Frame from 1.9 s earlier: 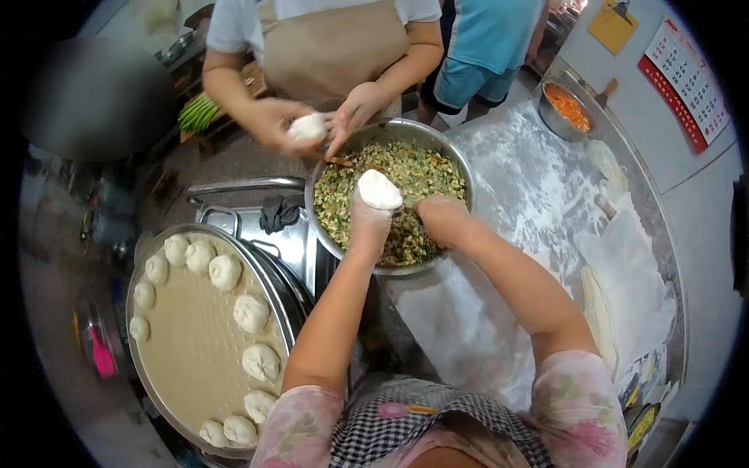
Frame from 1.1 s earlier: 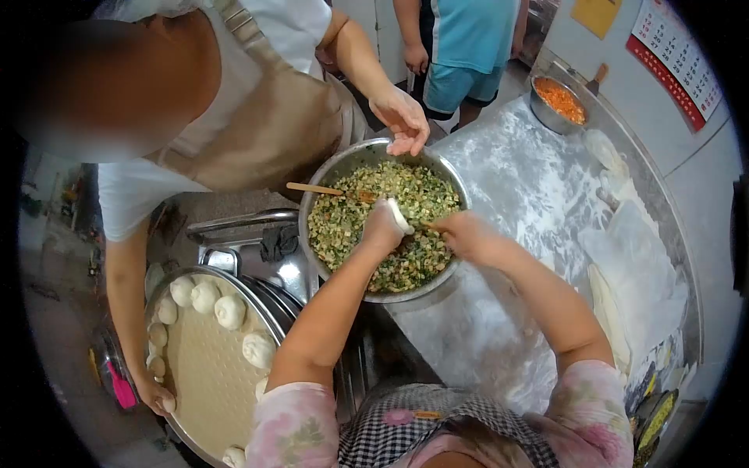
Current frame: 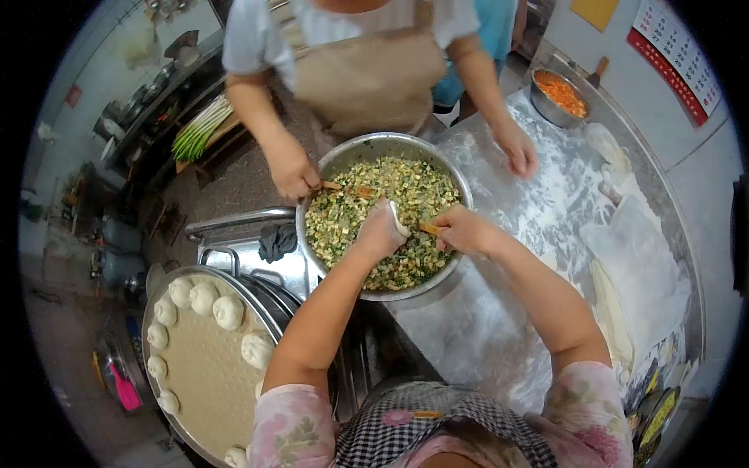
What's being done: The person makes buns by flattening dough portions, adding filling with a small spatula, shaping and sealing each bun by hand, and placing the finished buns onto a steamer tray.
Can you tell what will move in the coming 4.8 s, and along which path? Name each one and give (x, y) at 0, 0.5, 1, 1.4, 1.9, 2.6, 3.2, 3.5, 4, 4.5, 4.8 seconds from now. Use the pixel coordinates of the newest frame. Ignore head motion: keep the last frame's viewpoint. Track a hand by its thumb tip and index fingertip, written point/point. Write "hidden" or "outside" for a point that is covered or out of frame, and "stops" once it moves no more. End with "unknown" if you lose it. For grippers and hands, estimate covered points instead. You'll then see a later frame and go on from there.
small wooden spatula: (428, 228) (425, 218) (435, 190) (416, 186) (427, 209) (449, 213) stops
white dough bun: (398, 219) (384, 210) (385, 214) (409, 223) (389, 206) (447, 278) (527, 376) (537, 397) (514, 422) (470, 459) outside
left hand: (405, 232)/(389, 207) (404, 217)/(383, 195) (405, 222)/(389, 197) (434, 249)/(425, 198) (402, 222)/(401, 195) (476, 309)/(464, 238) (543, 387)/(554, 359) (566, 412)/(558, 397) (517, 440)/(530, 413) outside/(466, 463) outside
right hand: (443, 235)/(435, 237) (456, 231)/(439, 219) (441, 236)/(433, 221) (437, 231)/(426, 204) (474, 227)/(446, 212) (486, 288)/(474, 270) (553, 406)/(549, 404) (586, 422)/(582, 419) (538, 416)/(523, 413) outside/(491, 467) outside

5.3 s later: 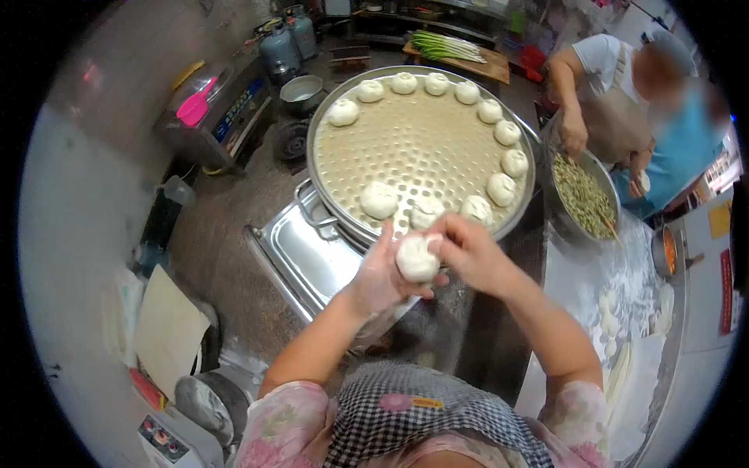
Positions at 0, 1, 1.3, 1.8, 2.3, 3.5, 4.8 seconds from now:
white dough bun: (418, 259) (339, 174) stops
white dough bun: hidden hidden (584, 412) (580, 416) hidden (583, 375) (553, 278)
left hand: (384, 221)/(435, 237) (502, 328)/(503, 335) (548, 391)/(543, 388) (570, 410)/(579, 412) (560, 393)/(570, 389) (579, 367)/(575, 361) (548, 294)/(550, 287)
right hand: (431, 243)/(433, 240) (526, 321)/(524, 325) (539, 426)/(533, 425) (527, 466)/(524, 463) (564, 438)/(562, 435) (579, 388)/(575, 385) (617, 267)/(619, 254)

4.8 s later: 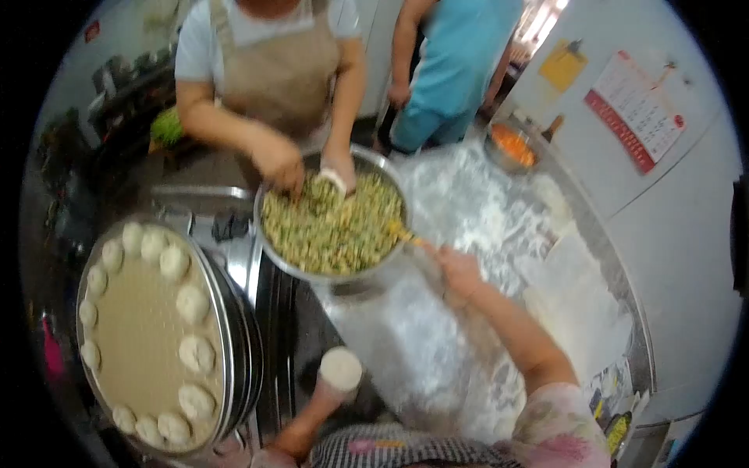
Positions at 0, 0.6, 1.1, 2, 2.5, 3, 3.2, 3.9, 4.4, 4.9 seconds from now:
small wooden spatula: (410, 238) (414, 237) (468, 207) (405, 316) (405, 316) (405, 316) (401, 319) (398, 250) (377, 253) (407, 244)
white dough bun: (341, 369) (341, 367) (365, 371) (333, 378) (336, 367) (332, 370) (323, 371) (327, 377) (331, 386) (283, 322)
left hand: (358, 374)/(356, 363) (360, 375)/(356, 362) (379, 377)/(379, 366) (349, 382)/(346, 373) (353, 375)/(352, 367) (352, 373)/(349, 366) (346, 375)/(344, 366) (353, 380)/(346, 365) (354, 389)/(347, 378) (307, 310)/(303, 301)
right hand: (435, 266)/(429, 244) (433, 255)/(427, 260) (476, 246)/(465, 249) (420, 293)/(418, 285) (418, 272)/(417, 272) (413, 242)/(404, 234) (424, 313)/(421, 308) (425, 265)/(424, 256) (414, 259)/(406, 251) (438, 246)/(435, 241)

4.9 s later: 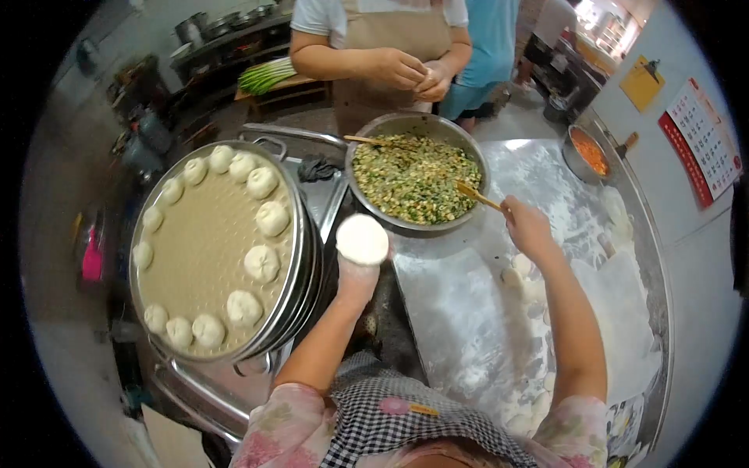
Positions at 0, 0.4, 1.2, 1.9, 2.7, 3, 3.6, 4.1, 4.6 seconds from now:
small wooden spatula: (483, 200) (461, 195) (463, 179) (464, 166) (467, 177) (458, 181) (467, 184) (454, 190) (451, 167)
white dough bun: (362, 240) (380, 130) (382, 115) (385, 120) (433, 167) (441, 168) (434, 164) (435, 172) (432, 151)
left hand: (384, 237)/(382, 230) (401, 126)/(396, 120) (405, 111)/(399, 108) (412, 120)/(404, 115) (437, 176)/(435, 167) (443, 179)/(434, 159) (436, 173)/(432, 154) (434, 183)/(431, 158) (445, 163)/(436, 136)
right hand: (508, 214)/(506, 209) (475, 194)/(475, 194) (461, 178)/(458, 176) (472, 176)/(471, 174) (475, 181)/(474, 183) (472, 190)/(465, 185) (474, 191)/(465, 186) (469, 194)/(458, 193) (471, 184)/(465, 168)

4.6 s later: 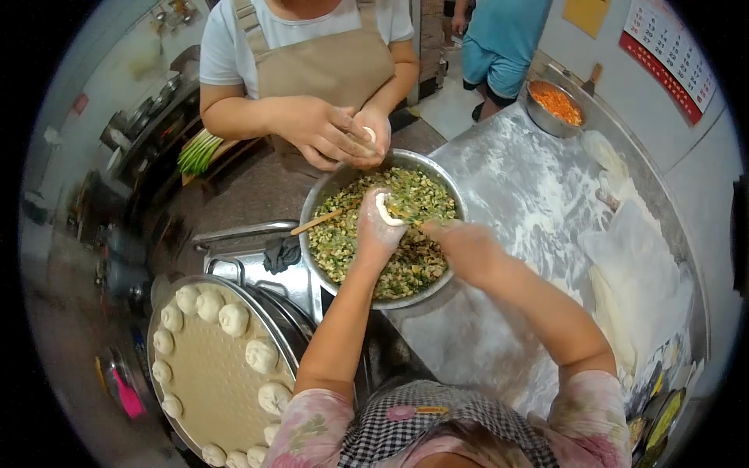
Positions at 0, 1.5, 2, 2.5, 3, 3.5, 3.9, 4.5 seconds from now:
small wooden spatula: (417, 222) (420, 219) (424, 240) (459, 258) stops
white dough bun: (389, 211) (393, 214) (371, 231) (480, 350) (488, 402) (425, 429) (347, 456) outside
left hand: (408, 218)/(386, 191) (409, 227)/(406, 203) (395, 249)/(384, 224) (521, 402)/(510, 338) (530, 442)/(527, 428) outside/(425, 450) outside outside
right hand: (447, 245)/(433, 225) (463, 234)/(439, 221) (444, 265)/(434, 237) (517, 391)/(511, 375) (561, 445)/(555, 444) (424, 455)/(407, 452) outside outside

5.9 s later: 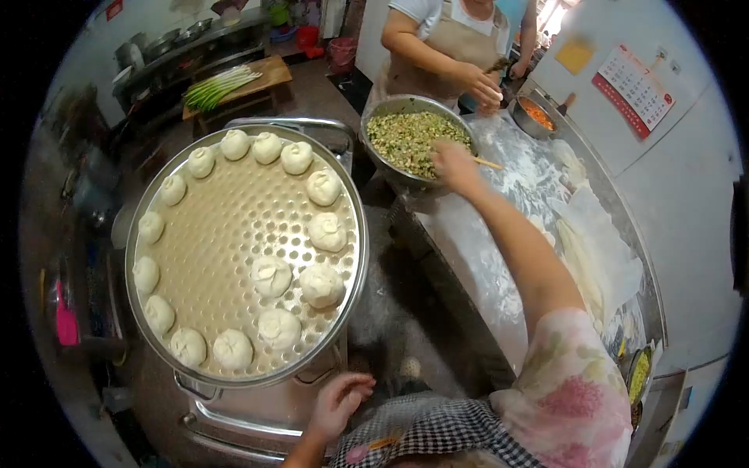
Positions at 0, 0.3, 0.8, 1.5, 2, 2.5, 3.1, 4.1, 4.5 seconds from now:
small wooden spatula: (482, 161) (463, 156) (472, 164) (485, 165) (485, 147) (471, 137) (504, 190) (567, 374) (572, 373)
small white dough portion: hidden hidden hidden hidden hidden hidden (568, 294) (568, 294) (591, 285)
left hand: (359, 392)/(366, 378) (371, 388)/(374, 377) (419, 357)/(419, 350) (492, 181)/(492, 154) (485, 165)/(481, 137) (446, 106)/(453, 120) (546, 199)/(534, 181) (560, 310)/(568, 299) (587, 291)/(592, 285)
right hand: (432, 160)/(433, 150) (485, 166)/(486, 157) (489, 175)/(486, 180) (499, 172)/(494, 178) (498, 155)/(493, 149) (495, 166)/(490, 157) (517, 220)/(513, 215) (569, 394)/(567, 388) (575, 392)/(572, 387)

